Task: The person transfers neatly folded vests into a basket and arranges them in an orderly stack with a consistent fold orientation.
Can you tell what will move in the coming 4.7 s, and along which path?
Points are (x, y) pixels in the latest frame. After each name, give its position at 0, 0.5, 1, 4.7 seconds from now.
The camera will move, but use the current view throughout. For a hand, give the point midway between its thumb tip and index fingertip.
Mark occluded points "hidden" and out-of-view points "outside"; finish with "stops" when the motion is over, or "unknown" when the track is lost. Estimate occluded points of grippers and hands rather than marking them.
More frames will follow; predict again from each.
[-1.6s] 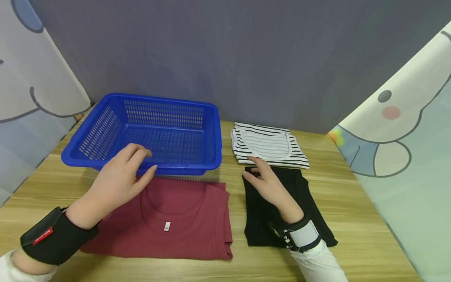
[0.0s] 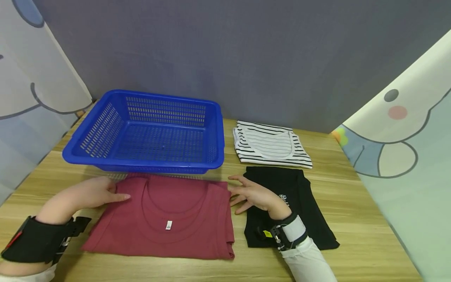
right hand: (227, 185) (222, 192) (221, 191) (221, 198)

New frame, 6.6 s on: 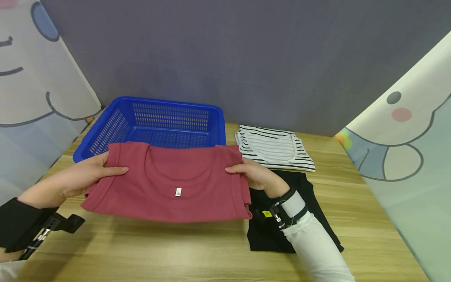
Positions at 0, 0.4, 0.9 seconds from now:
folded dark red vest: (175, 182) (172, 167) (166, 142)
left hand: (120, 163) (119, 146) unknown
right hand: (221, 168) (219, 156) (210, 134)

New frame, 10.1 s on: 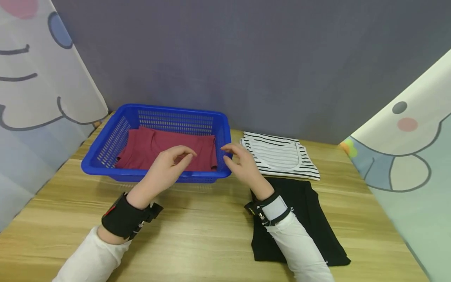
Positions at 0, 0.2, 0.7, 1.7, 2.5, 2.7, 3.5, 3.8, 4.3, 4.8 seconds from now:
left hand: (191, 156) (200, 165) (214, 178) (231, 198) (251, 188) (253, 191) (252, 193) (252, 194) (261, 196) (273, 206)
right hand: (222, 154) (229, 161) (250, 176) (304, 184) (303, 196) (312, 203) (321, 213) (320, 220) (317, 219) (314, 214)

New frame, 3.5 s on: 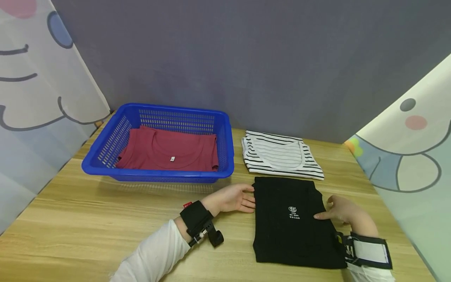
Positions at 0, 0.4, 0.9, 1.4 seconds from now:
left hand: (254, 193) (254, 194) (263, 196) (275, 206)

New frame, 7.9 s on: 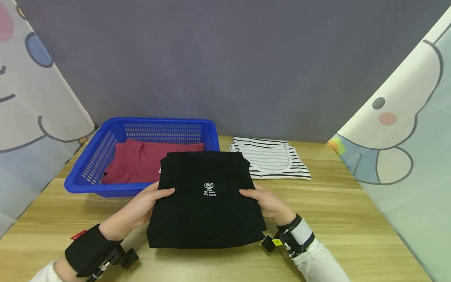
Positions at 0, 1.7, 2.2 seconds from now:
folded black vest: (206, 198) (173, 206) (169, 200)
right hand: (237, 191) (204, 194) (201, 186)

